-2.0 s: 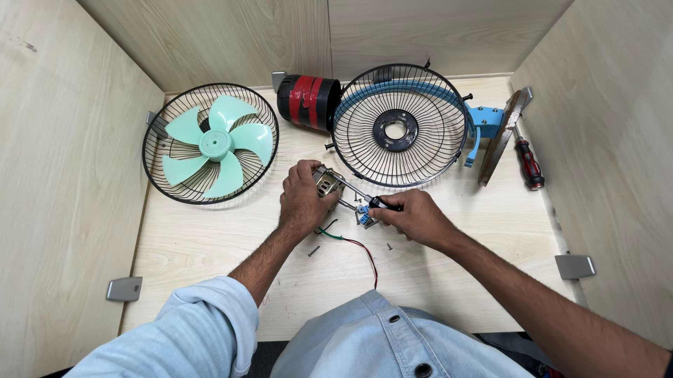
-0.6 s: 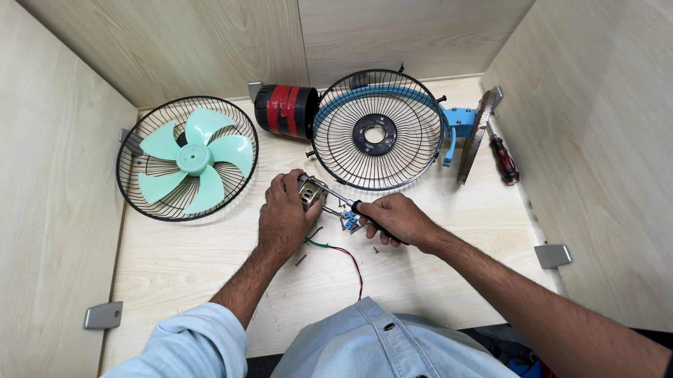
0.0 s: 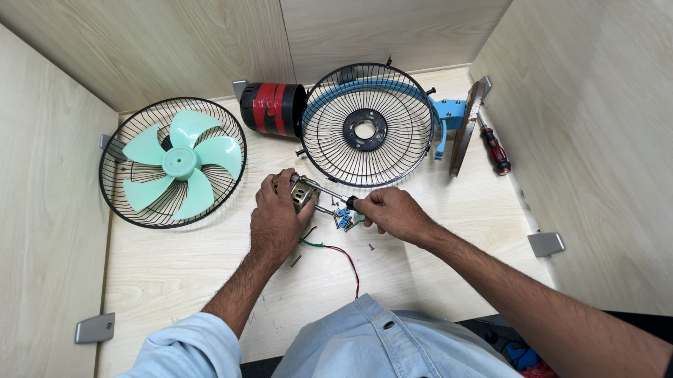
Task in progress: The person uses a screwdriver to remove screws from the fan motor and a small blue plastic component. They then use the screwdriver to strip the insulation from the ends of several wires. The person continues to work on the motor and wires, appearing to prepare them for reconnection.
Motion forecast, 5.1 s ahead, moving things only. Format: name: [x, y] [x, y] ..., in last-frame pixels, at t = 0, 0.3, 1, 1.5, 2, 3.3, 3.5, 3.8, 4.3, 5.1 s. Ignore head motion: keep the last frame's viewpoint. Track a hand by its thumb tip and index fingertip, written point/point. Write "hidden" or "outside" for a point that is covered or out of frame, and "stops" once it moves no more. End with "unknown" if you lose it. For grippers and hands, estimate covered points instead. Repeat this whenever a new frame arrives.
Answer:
left hand: [314, 204]/[286, 172] [313, 205]/[287, 173] [312, 203]/[286, 172] [312, 204]/[286, 173] [313, 203]/[286, 171] [282, 175]/[285, 178] stops

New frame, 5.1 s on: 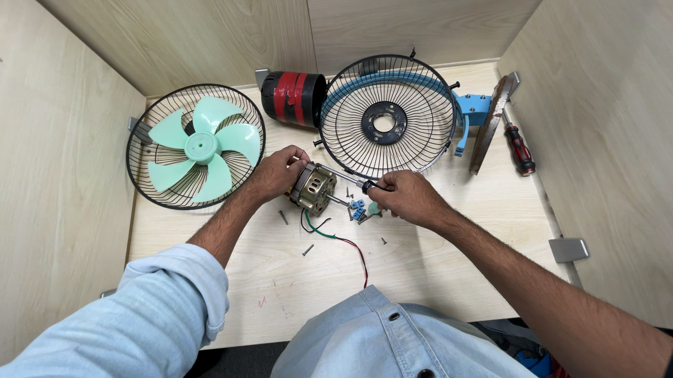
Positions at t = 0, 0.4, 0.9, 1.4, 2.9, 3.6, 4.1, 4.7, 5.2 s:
black-handled screwdriver: [368, 188] [369, 195] [366, 204] stops
right hand: [370, 194]/[379, 201] [372, 202]/[382, 208] [370, 205]/[369, 221] [369, 211]/[372, 220] [366, 212]/[376, 209] [366, 211]/[378, 213] [366, 212]/[379, 211] [366, 210]/[376, 218] [367, 210]/[380, 211]

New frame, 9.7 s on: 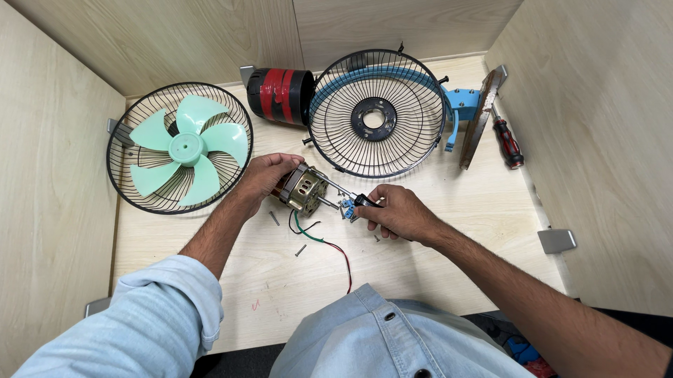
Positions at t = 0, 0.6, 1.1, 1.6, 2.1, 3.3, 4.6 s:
metal fan motor with wires: [301, 188] [303, 187] [305, 184] [306, 187] [312, 187] [309, 177] [310, 177]
left hand: [293, 162]/[301, 165] [295, 161]/[303, 165] [296, 159]/[303, 163] [298, 158]/[303, 161] [313, 154]/[301, 158] [321, 196]/[297, 156] [318, 199]/[298, 157]
right hand: [359, 210]/[369, 212] [361, 204]/[369, 219] [361, 206]/[366, 219] [358, 207]/[368, 222] [357, 205]/[367, 215] [362, 194]/[362, 214] [360, 197]/[363, 217]

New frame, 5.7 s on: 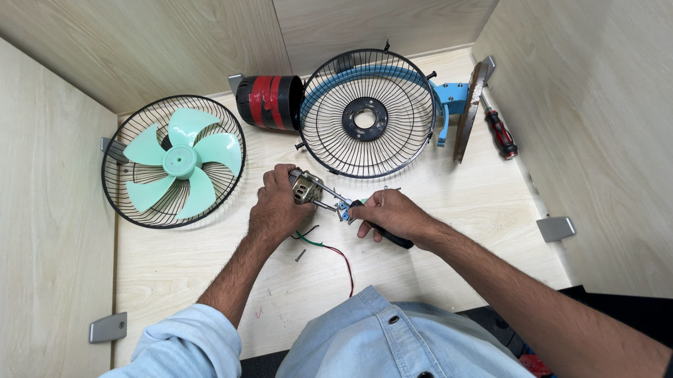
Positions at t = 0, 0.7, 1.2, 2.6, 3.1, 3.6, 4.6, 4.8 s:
black-handled screwdriver: [355, 208] [353, 213] [357, 207] [315, 169] [318, 171] stops
metal fan motor with wires: [302, 188] [300, 190] [301, 191] [296, 202] stops
left hand: [311, 210]/[290, 169] [312, 213]/[289, 170] [312, 213]/[291, 169] [286, 176]/[295, 176] [294, 173]/[298, 177] [292, 176]/[299, 177] [295, 174]/[302, 177] [297, 170]/[300, 177]
right hand: [351, 214]/[363, 223] [350, 211]/[355, 229] [354, 211]/[361, 225] [307, 184]/[316, 185] [310, 186]/[321, 188] stops

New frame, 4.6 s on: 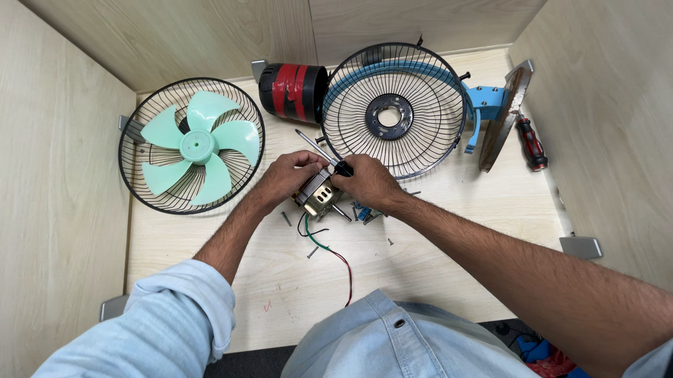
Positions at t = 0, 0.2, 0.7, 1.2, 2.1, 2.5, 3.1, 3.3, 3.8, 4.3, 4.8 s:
black-handled screwdriver: [341, 167] [340, 167] [339, 168] [339, 170] [339, 167] [357, 172] [388, 189] [395, 174] [393, 177] [386, 185] [390, 191]
metal fan motor with wires: [319, 195] [317, 193] [318, 197] [313, 198] [316, 199] [317, 197] [304, 194] [300, 193] [300, 193] [300, 193] [315, 192]
left hand: [318, 163]/[323, 167] [320, 160]/[322, 167] [322, 159]/[319, 169] [310, 169]/[314, 172] [316, 166]/[312, 172] [312, 160]/[309, 167] [355, 177]/[348, 174] [370, 175]/[369, 160] [375, 180]/[372, 143] [346, 187]/[340, 156] [337, 228]/[289, 170]
right hand: [335, 181]/[342, 181] [335, 179]/[343, 182] [334, 180]/[341, 182] [330, 182]/[337, 185] [331, 183]/[341, 183] [350, 186]/[361, 190] [380, 199]/[387, 198] [378, 176]/[376, 186] [377, 174]/[376, 185] [378, 197]/[385, 199] [386, 204]/[395, 198]

